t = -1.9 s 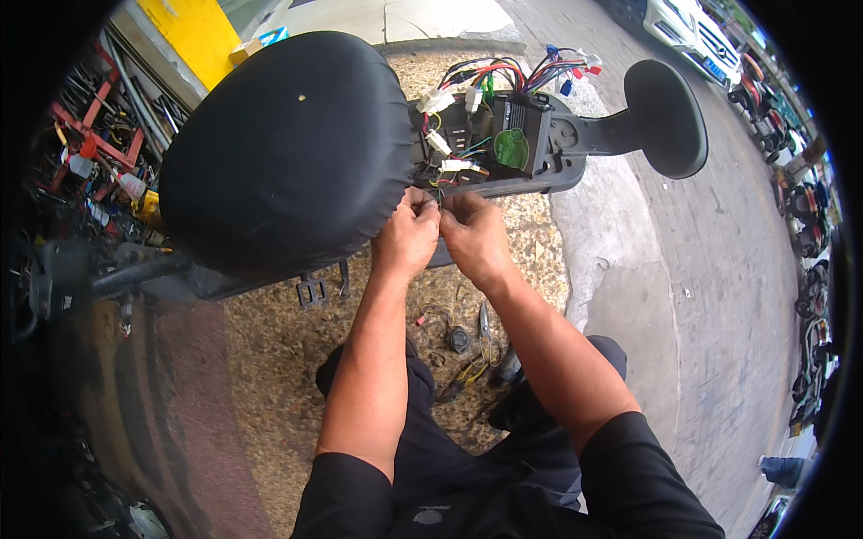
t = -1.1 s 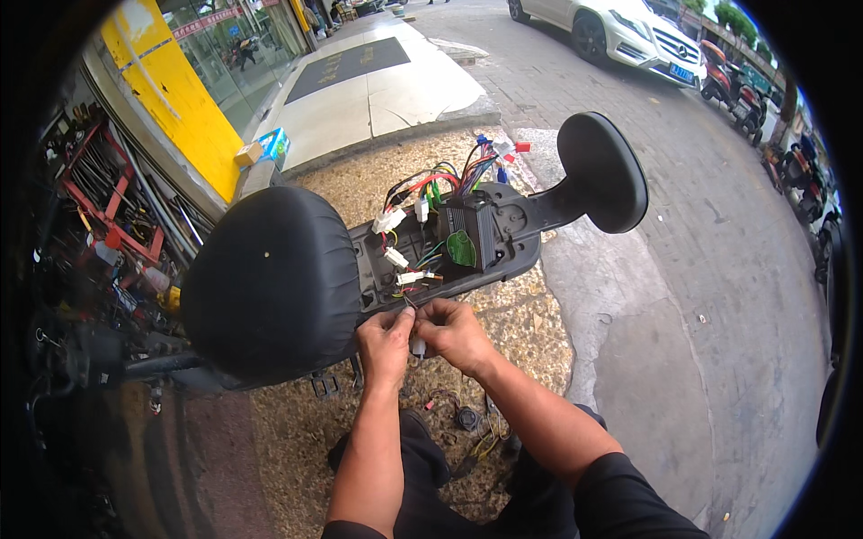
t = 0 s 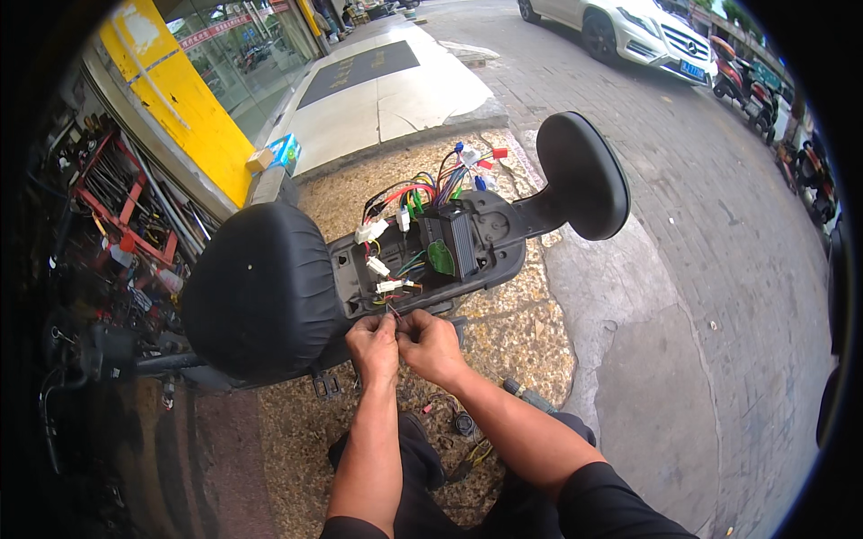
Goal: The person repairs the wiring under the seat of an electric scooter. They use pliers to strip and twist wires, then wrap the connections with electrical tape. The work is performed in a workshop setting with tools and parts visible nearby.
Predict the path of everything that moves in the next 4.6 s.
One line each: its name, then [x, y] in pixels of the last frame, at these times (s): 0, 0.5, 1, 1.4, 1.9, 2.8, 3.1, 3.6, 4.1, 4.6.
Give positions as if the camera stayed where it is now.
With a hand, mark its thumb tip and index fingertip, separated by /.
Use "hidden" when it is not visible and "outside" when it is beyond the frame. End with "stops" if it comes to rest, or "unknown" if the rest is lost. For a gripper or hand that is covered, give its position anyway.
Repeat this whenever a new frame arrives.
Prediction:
right hand: [400, 333]/[405, 332] [393, 341]/[395, 341] [396, 330]/[394, 334] [400, 331]/[400, 337] [406, 330]/[409, 337] [403, 329]/[393, 317] [406, 322]/[394, 319] [406, 324]/[392, 318] [405, 330]/[391, 319] [407, 333]/[402, 330]

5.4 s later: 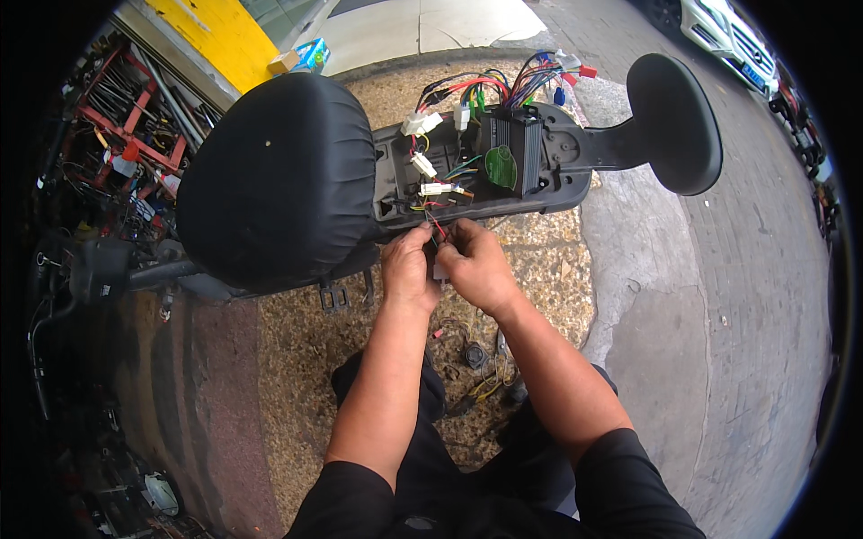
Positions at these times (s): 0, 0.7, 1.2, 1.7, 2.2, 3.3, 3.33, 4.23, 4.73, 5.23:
thin wires with a white plug: [438, 256] [440, 253] [439, 254] [439, 254] [434, 257] [434, 250] [435, 250] [448, 237] [448, 240] [435, 236]
left hand: [421, 220]/[431, 218] [418, 220]/[440, 216] [419, 221]/[439, 222] [425, 222]/[430, 224] [421, 223]/[424, 222] [422, 221]/[436, 220] [424, 221]/[439, 220] [449, 246]/[444, 231] [441, 245]/[445, 239] [438, 249]/[441, 245]
right hand: [439, 246]/[439, 242] [442, 242]/[436, 242] [441, 244]/[434, 247] [441, 245]/[443, 250] [434, 248]/[438, 254] [446, 240]/[447, 242] [447, 239]/[447, 241] [468, 230]/[467, 236] [466, 243]/[467, 242] [510, 318]/[512, 322]

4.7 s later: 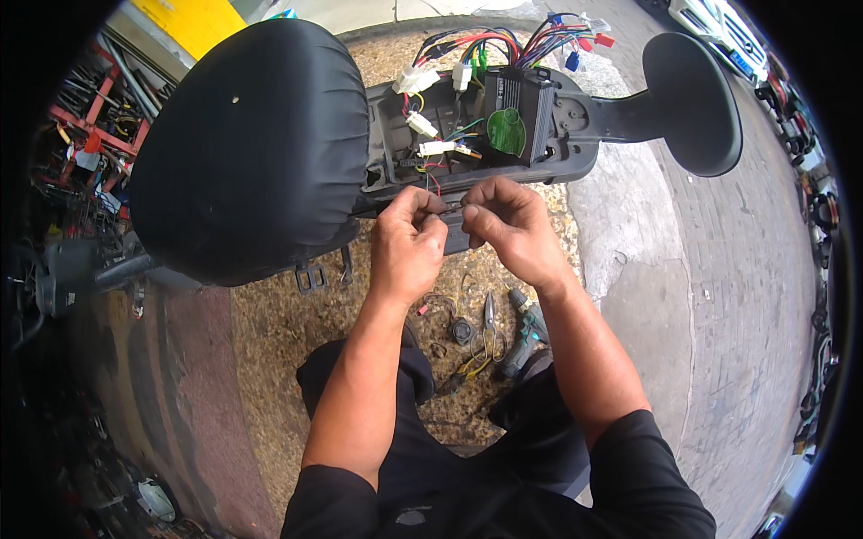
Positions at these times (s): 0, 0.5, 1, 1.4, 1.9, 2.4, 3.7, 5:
metal scissors: [489, 322] [489, 322] [487, 326] [495, 297] [479, 253] [473, 254] [475, 244] [471, 244]
thin wires with a white plug: [444, 212] [429, 207] [425, 219] [431, 203] [429, 193] stops
left hand: [436, 217]/[440, 210] [433, 222]/[436, 217] [440, 217]/[440, 217] [434, 203]/[436, 204] stops
right hand: [466, 215]/[466, 214] [498, 292]/[499, 295] [478, 345]/[486, 344] [486, 311]/[489, 310] [470, 314]/[494, 288] [468, 313]/[491, 286] [484, 280]/[492, 271] [470, 297]/[483, 272]

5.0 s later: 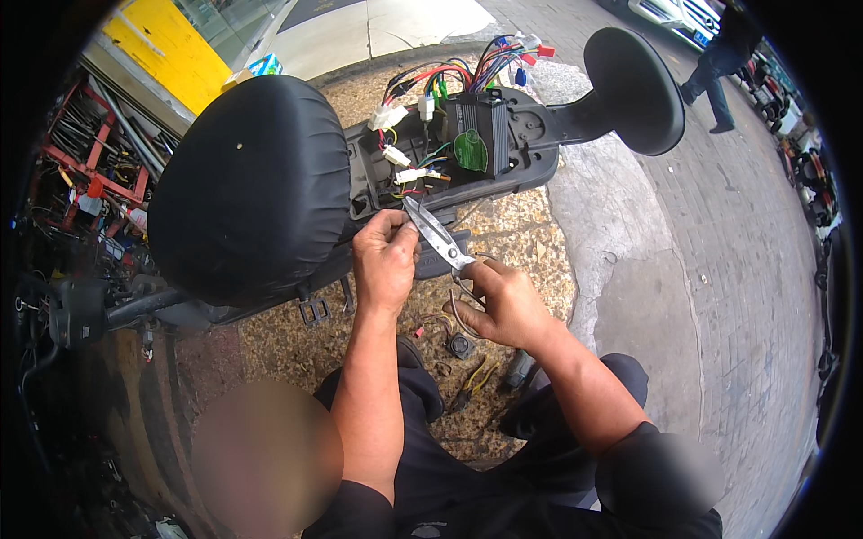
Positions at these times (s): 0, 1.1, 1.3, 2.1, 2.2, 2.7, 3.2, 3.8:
metal scissors: [456, 259] [474, 376] stops
left hand: [412, 223]/[420, 224] [409, 218]/[409, 214] [407, 217]/[405, 213] [406, 212]/[406, 207] [404, 211]/[403, 206] stops
right hand: [458, 305]/[467, 281] [428, 200]/[421, 185] [428, 202]/[424, 194] [417, 209]/[417, 203] [413, 209]/[415, 202] [415, 201]/[413, 192] stops

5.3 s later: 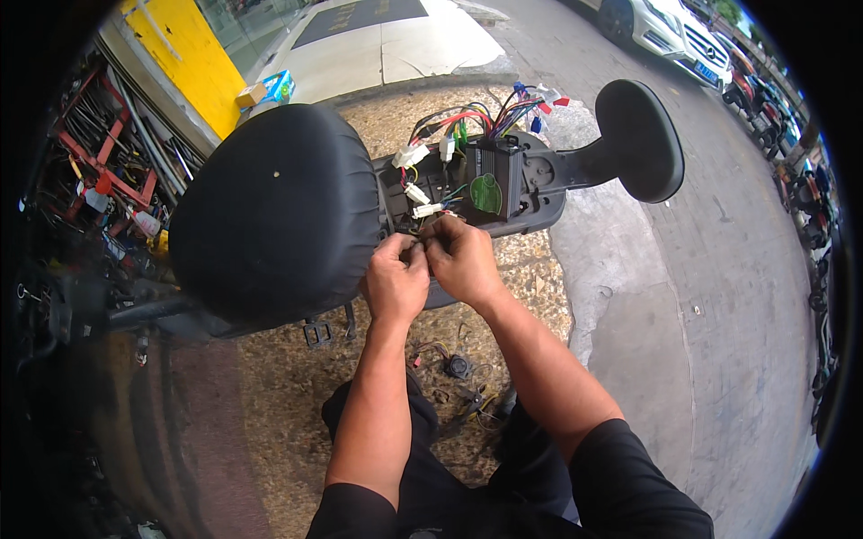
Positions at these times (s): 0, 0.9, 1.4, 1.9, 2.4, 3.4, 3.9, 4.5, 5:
thin wires with a white plug: [419, 240] [418, 241] [409, 256] [408, 259] [410, 240] stops
left hand: [418, 243]/[415, 246] [416, 239]/[416, 244] [405, 239]/[407, 240] [402, 235]/[404, 238] [410, 241]/[413, 244] stops
right hand: [430, 239]/[429, 237] [431, 239]/[430, 227] [422, 251]/[422, 240] [424, 276]/[422, 257] [422, 246]/[419, 234] [421, 245]/[427, 240] [414, 247]/[424, 243] stops

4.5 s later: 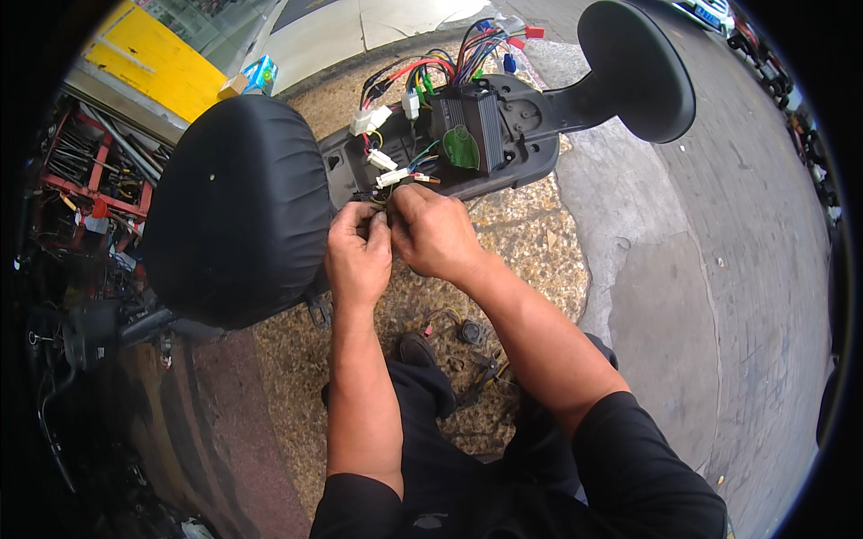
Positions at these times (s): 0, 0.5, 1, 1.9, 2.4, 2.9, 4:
thin wires with a white plug: [384, 212] [385, 214] [384, 211] [386, 213] [390, 232] [391, 237] [406, 211]
right hand: [392, 221]/[402, 211] [396, 224]/[400, 212] [398, 220]/[399, 210] [394, 228]/[400, 216] [398, 224]/[400, 213] [405, 214]/[406, 205] [407, 206]/[413, 214]

